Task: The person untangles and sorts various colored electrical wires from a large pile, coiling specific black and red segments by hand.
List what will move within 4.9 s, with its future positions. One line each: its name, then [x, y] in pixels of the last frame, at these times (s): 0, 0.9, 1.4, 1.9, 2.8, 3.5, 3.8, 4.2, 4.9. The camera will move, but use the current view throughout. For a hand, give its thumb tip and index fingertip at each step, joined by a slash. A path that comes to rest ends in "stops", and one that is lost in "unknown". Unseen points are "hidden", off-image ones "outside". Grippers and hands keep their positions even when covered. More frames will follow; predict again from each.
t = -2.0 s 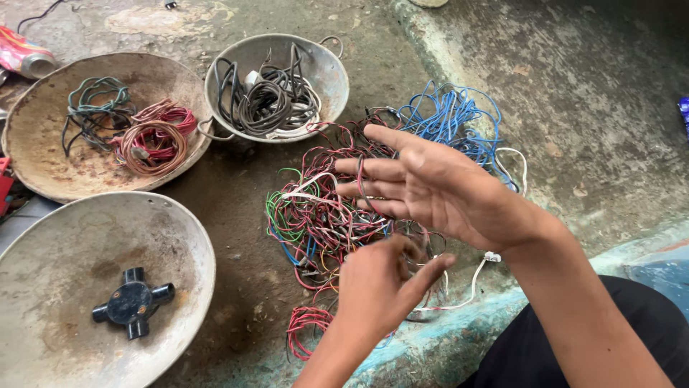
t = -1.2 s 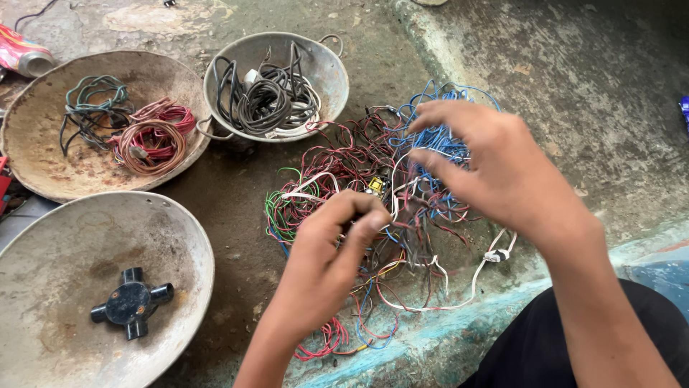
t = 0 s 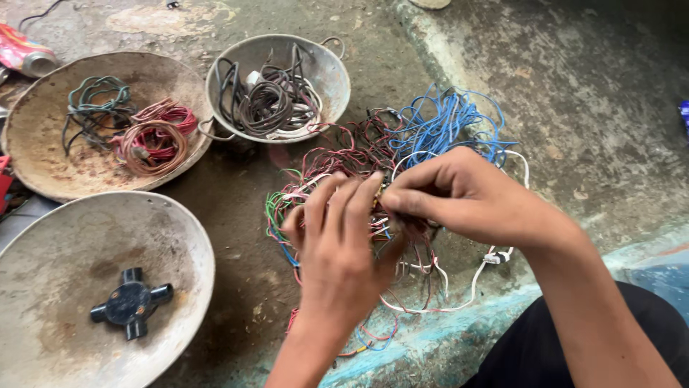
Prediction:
red and black twisted wire: [382, 203] [320, 185] [342, 172] [413, 118] hidden hidden hidden hidden hidden
coiled red wire: [295, 321] [295, 321] [295, 321] [295, 321] [385, 228] [377, 212] [370, 195] [380, 196] [389, 220]
left hand: [396, 230]/[371, 190] [254, 182]/[279, 210] [282, 173]/[312, 181] [340, 283]/[326, 275] [367, 223]/[365, 205] [307, 184]/[314, 186] [287, 183]/[292, 184] [298, 184]/[302, 187] [338, 188]/[336, 166]
right hand: [393, 203]/[384, 215] [432, 183]/[426, 141] [381, 187]/[382, 197] [444, 116]/[455, 142] [405, 171]/[377, 180] [392, 163]/[404, 194] [401, 181]/[392, 168] [390, 154]/[401, 174] [385, 156]/[387, 181]

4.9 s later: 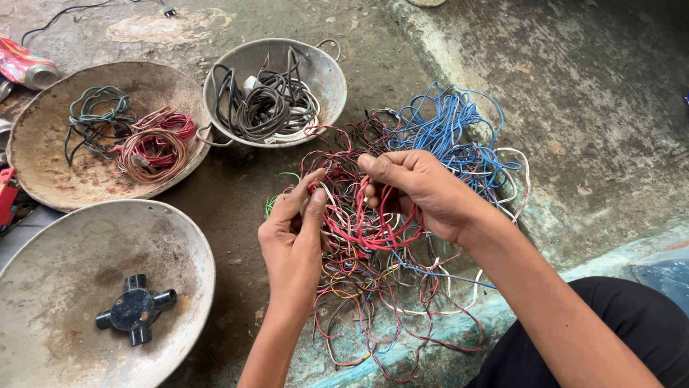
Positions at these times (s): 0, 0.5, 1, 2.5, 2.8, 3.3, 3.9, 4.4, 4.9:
coiled red wire: [371, 224] [367, 180] [381, 174] [383, 197] [384, 191] [370, 179] [359, 189] [360, 189] [367, 217]
left hand: [323, 193]/[322, 171] [345, 205]/[318, 177] [336, 213]/[345, 221] [326, 217]/[351, 223] [354, 238]/[327, 240] [285, 200]/[335, 210] [300, 191]/[317, 222] [301, 202]/[332, 232] [322, 200]/[329, 217]
right hand: [368, 160]/[371, 184] [367, 177]/[391, 172] [414, 115]/[401, 144] [412, 132]/[391, 126] [388, 167]/[355, 138] [415, 115]/[358, 134] [387, 146]/[360, 166] [358, 191]/[353, 185] [355, 212]/[353, 206]

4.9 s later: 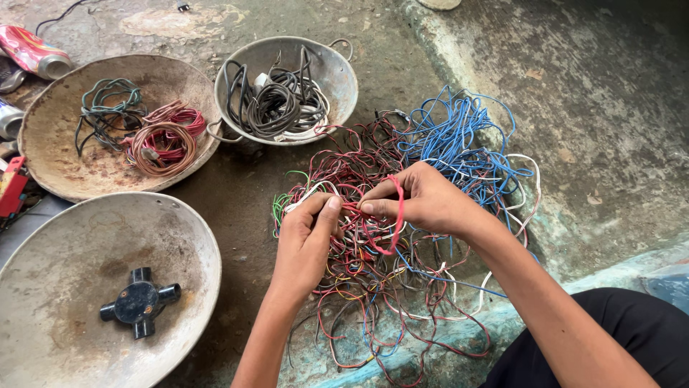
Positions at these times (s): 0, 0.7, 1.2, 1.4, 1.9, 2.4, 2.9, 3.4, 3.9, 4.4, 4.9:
coiled red wire: [382, 218] [344, 215] [336, 209] [338, 197] [340, 206] [357, 203] [361, 191] [357, 171] [358, 180] [391, 178] [401, 179]
left hand: [336, 199]/[342, 216] [320, 195]/[335, 215] [321, 195]/[333, 209] [338, 214]/[333, 196] [327, 199]/[328, 205] [346, 215]/[348, 217] [329, 200]/[335, 206] [303, 220]/[291, 202] [308, 190]/[324, 198] [358, 242]/[359, 224] [386, 258]/[381, 233]
right hand: [368, 212]/[365, 206] [387, 190]/[350, 195] [351, 221]/[355, 171] [352, 219]/[342, 194] [368, 218]/[358, 171] [379, 194]/[391, 184] [402, 179]/[407, 169] [425, 155]/[428, 164] [393, 167]/[387, 194] [437, 112]/[409, 104] [426, 119]/[398, 124]

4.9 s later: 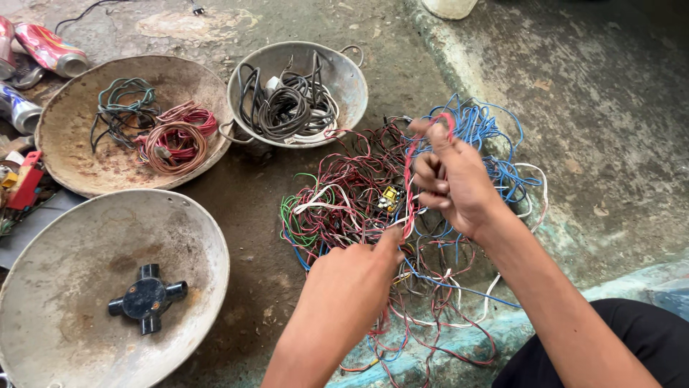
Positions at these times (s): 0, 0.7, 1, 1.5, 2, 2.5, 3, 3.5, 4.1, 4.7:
coiled red wire: [410, 183] [370, 212] [361, 226] [354, 201] [368, 198] [356, 201] [368, 227] [381, 200] [393, 197] [407, 184]
left hand: [394, 261]/[390, 236] [397, 257]/[392, 244] [371, 229]/[362, 218] [321, 199]/[315, 192] [355, 211]/[345, 203] [301, 187]/[303, 191] [345, 209]/[355, 204] [356, 216]/[388, 211] [317, 199]/[328, 203] [371, 226]/[368, 223]
right hand: [437, 124]/[409, 129] [374, 183]/[354, 222] [367, 200]/[387, 261] [389, 165]/[425, 204] [388, 165]/[425, 202] [385, 170]/[423, 200] [386, 171]/[423, 203] [407, 148]/[428, 192] [413, 159]/[462, 194] [440, 126]/[465, 173]

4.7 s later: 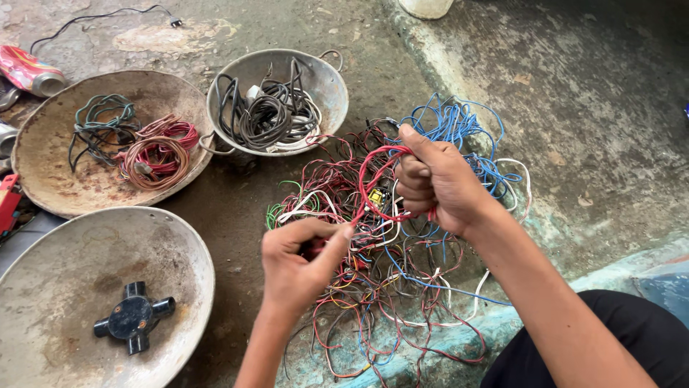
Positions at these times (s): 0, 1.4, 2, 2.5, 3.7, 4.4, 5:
coiled red wire: [382, 185] [358, 240] [326, 227] [328, 242] [337, 228] [345, 239] [321, 226]
left hand: [348, 230]/[345, 227] [345, 226]/[352, 240] [300, 200]/[303, 201] [317, 209]/[321, 207] [308, 207]/[310, 200] [324, 212]/[329, 207] [302, 202]/[304, 198]
right hand: [411, 127]/[437, 172] [378, 248]/[370, 249] [361, 207]/[336, 219] [345, 250]/[343, 244] [375, 215]/[351, 221] [373, 252]/[360, 253] [336, 229]/[336, 239]

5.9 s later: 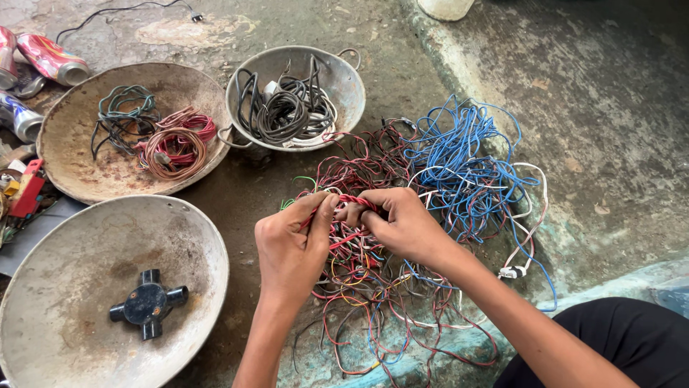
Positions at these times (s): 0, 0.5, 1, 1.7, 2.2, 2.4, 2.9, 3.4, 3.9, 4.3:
coiled red wire: [347, 213] [345, 218] [355, 219] [359, 206] [354, 213] [356, 202] [365, 208] [378, 245] [388, 237] [394, 228]
left hand: [332, 199]/[329, 193] [320, 197]/[314, 190] [342, 206]/[339, 196] [346, 209]/[334, 198] [350, 215]/[348, 200] [349, 205]/[351, 187] [342, 204]/[350, 187] [365, 222]/[374, 220] [371, 239]/[387, 222] [366, 226]/[376, 225]
right hand: [359, 213]/[349, 220] [363, 217]/[367, 228] [370, 215]/[375, 193] [378, 189]/[383, 184] [361, 208]/[359, 204] [366, 191]/[362, 188] [377, 173]/[367, 183] [359, 207]/[376, 226] [388, 165]/[417, 204] [373, 200]/[383, 214]

